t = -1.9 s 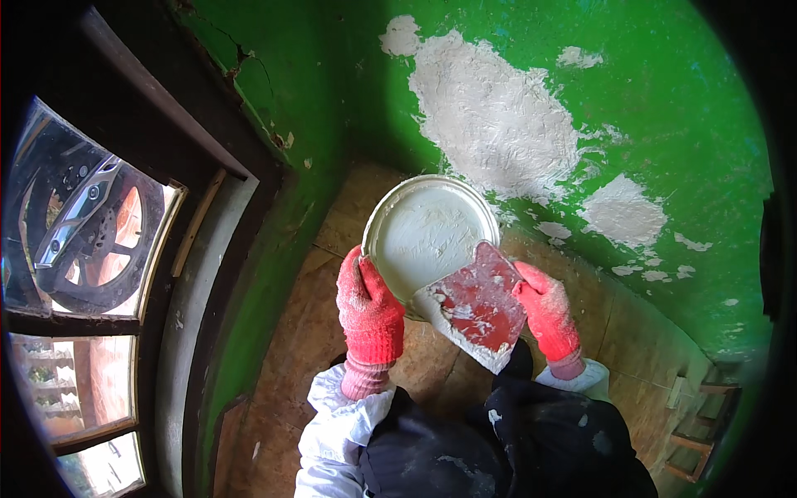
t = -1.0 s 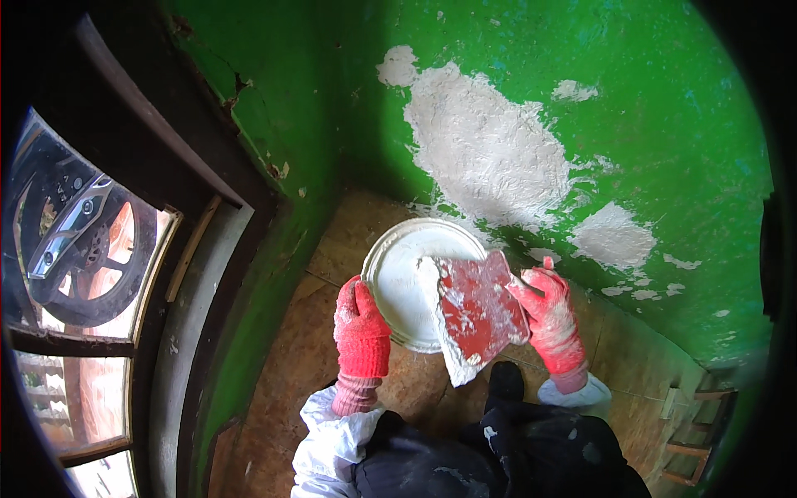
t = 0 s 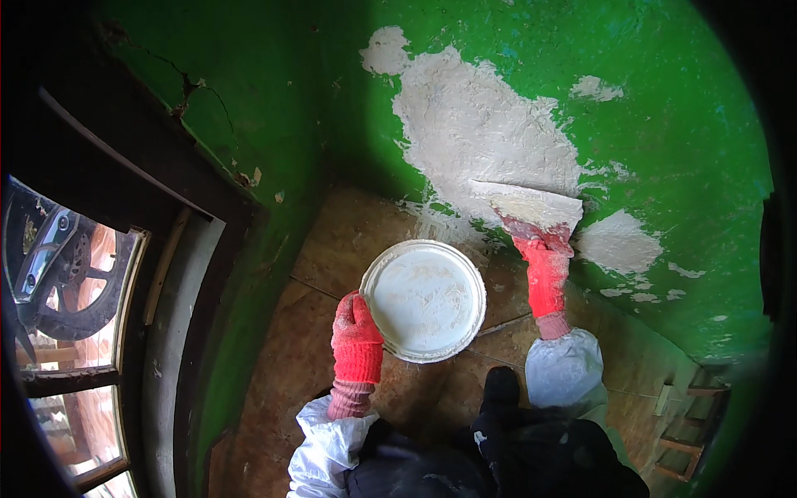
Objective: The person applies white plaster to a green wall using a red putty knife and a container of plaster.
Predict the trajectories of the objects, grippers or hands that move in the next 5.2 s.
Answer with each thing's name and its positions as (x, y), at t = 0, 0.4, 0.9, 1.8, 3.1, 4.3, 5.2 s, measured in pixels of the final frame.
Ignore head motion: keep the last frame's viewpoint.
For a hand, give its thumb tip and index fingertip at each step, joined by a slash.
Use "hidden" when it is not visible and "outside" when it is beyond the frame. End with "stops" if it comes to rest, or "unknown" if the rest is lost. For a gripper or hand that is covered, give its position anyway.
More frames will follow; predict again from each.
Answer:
round white plastic lid: (423, 301) (418, 300) (421, 301) (405, 314) (391, 327) (388, 316) (399, 276)
wide red putty knife: (532, 215) (532, 219) (527, 210) (494, 166) (472, 111) (616, 198) (497, 324)
left hand: (359, 299)/(360, 296) (353, 300)/(357, 297) (354, 301)/(356, 298) (334, 319)/(340, 313) (319, 335)/(328, 327) (305, 337)/(309, 324) (343, 344)/(339, 326)
right hand: (532, 241)/(528, 235) (531, 248)/(529, 250) (529, 243)/(526, 244) (514, 197)/(531, 194) (493, 121)/(520, 120) (627, 230)/(626, 228) (542, 331)/(559, 275)

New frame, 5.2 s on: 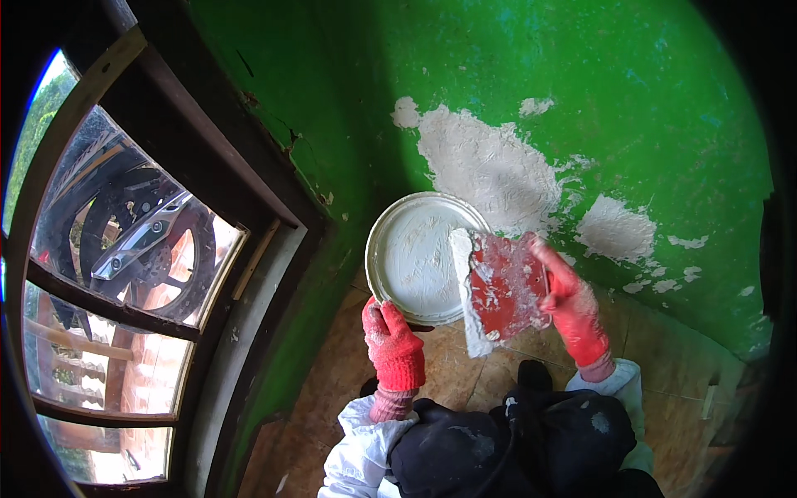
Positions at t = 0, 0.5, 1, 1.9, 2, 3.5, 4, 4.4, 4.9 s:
round white plastic lid: (427, 258) (426, 242) (427, 244) (432, 240) (432, 243) (417, 243) (402, 276) (415, 266) (415, 266)
wide red putty knife: (501, 289) (522, 277) (494, 300) (497, 314) (489, 327) (473, 335) (464, 369) (481, 329) (429, 309)
left hand: (387, 304)/(386, 297) (396, 302)/(395, 292) (401, 296)/(400, 289) (397, 283)/(393, 273) (398, 284)/(394, 273) (381, 291)/(383, 292) (372, 311)/(376, 314) (379, 318)/(370, 319) (423, 333)/(433, 339)
right hand: (540, 295)/(542, 245) (557, 261)/(557, 243) (536, 277)/(540, 256) (534, 289)/(535, 271) (532, 291)/(533, 273) (515, 309)/(505, 281) (490, 344)/(483, 324) (522, 318)/(519, 306) (503, 329)/(501, 309)

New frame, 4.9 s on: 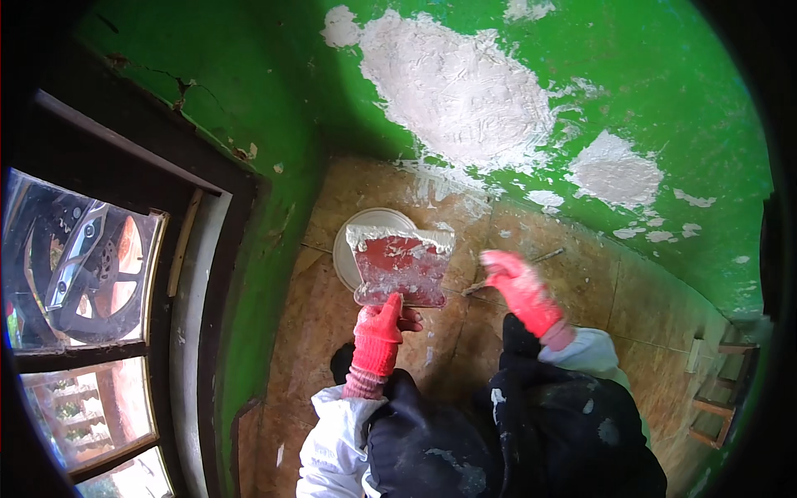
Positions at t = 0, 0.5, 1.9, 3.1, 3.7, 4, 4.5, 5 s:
wide red putty knife: (398, 264) (380, 263) (375, 273) (378, 248) (383, 261) (376, 283) (383, 284) (381, 280)
thin plaster-coated blue stick: (533, 261) (492, 257) (398, 244) (430, 240) (433, 235) (411, 265) (406, 244) (406, 251)
left hand: (394, 295)/(407, 299) (363, 288)/(368, 285) (366, 293)/(363, 295) (365, 306)/(366, 265) (375, 304)/(366, 278) (368, 319)/(361, 294) (371, 311)/(365, 291) (357, 309)/(361, 285)
right hand: (489, 282)/(486, 258) (537, 282)/(533, 268) (460, 282)/(439, 255) (471, 289)/(455, 275) (490, 275)/(473, 259) (489, 282)/(466, 262) (471, 275)/(451, 248) (461, 273)/(442, 255)

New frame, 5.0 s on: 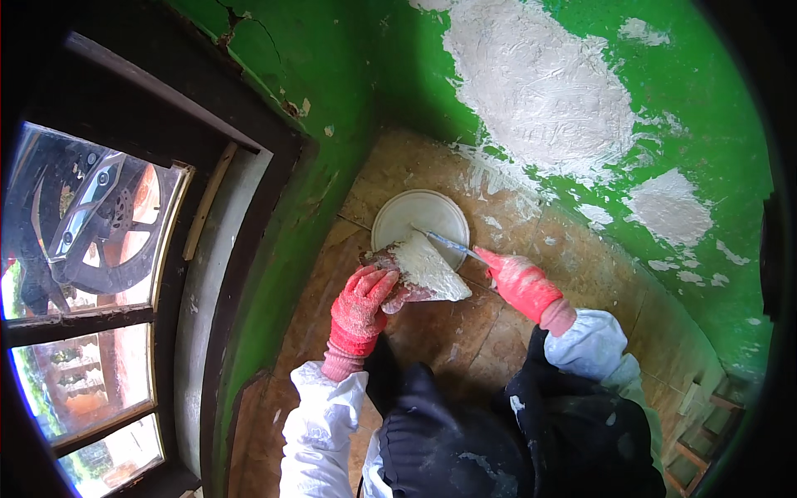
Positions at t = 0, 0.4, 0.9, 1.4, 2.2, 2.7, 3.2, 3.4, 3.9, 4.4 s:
wide red putty knife: (418, 270) (429, 273) (418, 265) (395, 255) (507, 267) (487, 216) (463, 198) (460, 211) (536, 202) (619, 125)
thin plaster-coated blue stick: (452, 245) (460, 245) (458, 242) (458, 257) (463, 253) hidden hidden hidden (458, 268) (458, 268)
left hand: (388, 297)/(397, 274) (387, 302)/(398, 280) (389, 289)/(389, 277) (384, 285)/(377, 278) (472, 317)/(487, 282) (494, 299)/(489, 263) (450, 284)/(440, 274) (451, 255)/(456, 258) (515, 233)/(511, 254) (533, 245)/(541, 241)
right hand: (497, 274)/(481, 251) (500, 287)/(479, 278) (490, 292)/(476, 275) (493, 306)/(479, 284) (485, 320)/(496, 283) (506, 254)/(497, 242) (478, 230)/(472, 228) (483, 246)/(477, 244) (574, 244)/(579, 204) (628, 163)/(629, 147)

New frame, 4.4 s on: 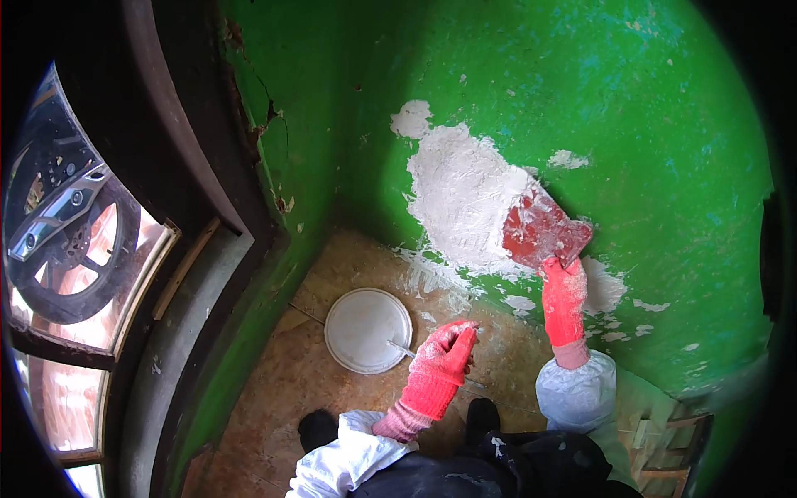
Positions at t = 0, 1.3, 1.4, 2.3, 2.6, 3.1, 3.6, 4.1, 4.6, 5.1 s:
wide red putty knife: (540, 229) (499, 203) (524, 203) (518, 210) (536, 236) (539, 239) (524, 204) (496, 232) (513, 248) (490, 231)
left hand: (469, 331)/(475, 328) (468, 329)/(476, 326) (466, 328)/(474, 325) (472, 332)/(479, 329) (470, 333)/(477, 330) (466, 334)/(473, 331) (465, 337)/(473, 333) (468, 339)/(475, 334) (463, 337)/(470, 334) (454, 343)/(459, 340)
right hand: (547, 258)/(549, 245) (516, 236)/(517, 226) (534, 230)/(535, 220) (526, 240)/(526, 235) (544, 262)/(543, 255) (557, 286)/(553, 259) (537, 240)/(529, 216) (524, 272)/(530, 257) (530, 276)/(531, 274) (504, 259)/(509, 265)

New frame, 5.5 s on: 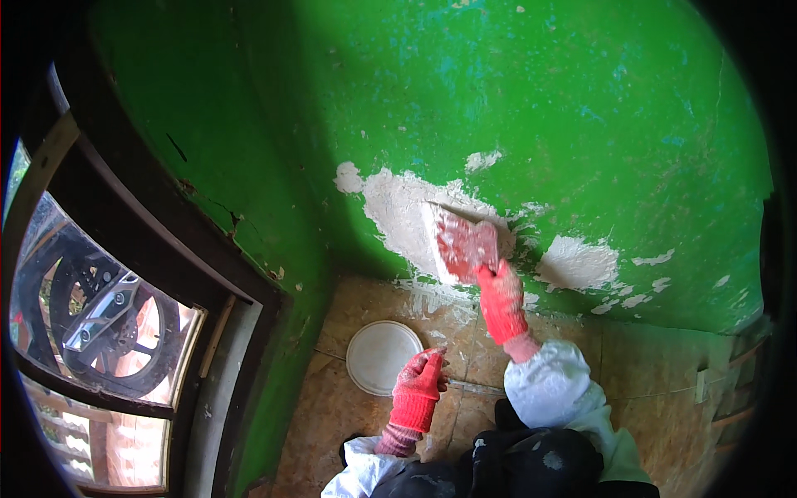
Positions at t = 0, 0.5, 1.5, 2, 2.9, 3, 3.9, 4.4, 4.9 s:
wide red putty knife: (461, 244) (470, 236) (418, 265) (437, 253) (410, 191) (415, 170) (445, 180) (476, 202) (444, 221)
left hand: (435, 354)/(442, 350) (432, 357)/(437, 354) (413, 361)/(419, 357) (426, 361)/(433, 356) (438, 359)/(446, 355) (438, 359)/(447, 355) (437, 359)/(445, 355) (441, 362)/(449, 358) (430, 366)/(437, 362)
right hand: (480, 268)/(488, 274) (489, 255)/(491, 258) (440, 279)/(442, 279) (476, 263)/(481, 257) (458, 202)/(464, 198) (463, 183)/(474, 183) (467, 204)/(487, 206) (503, 217)/(520, 221) (473, 238)/(484, 237)

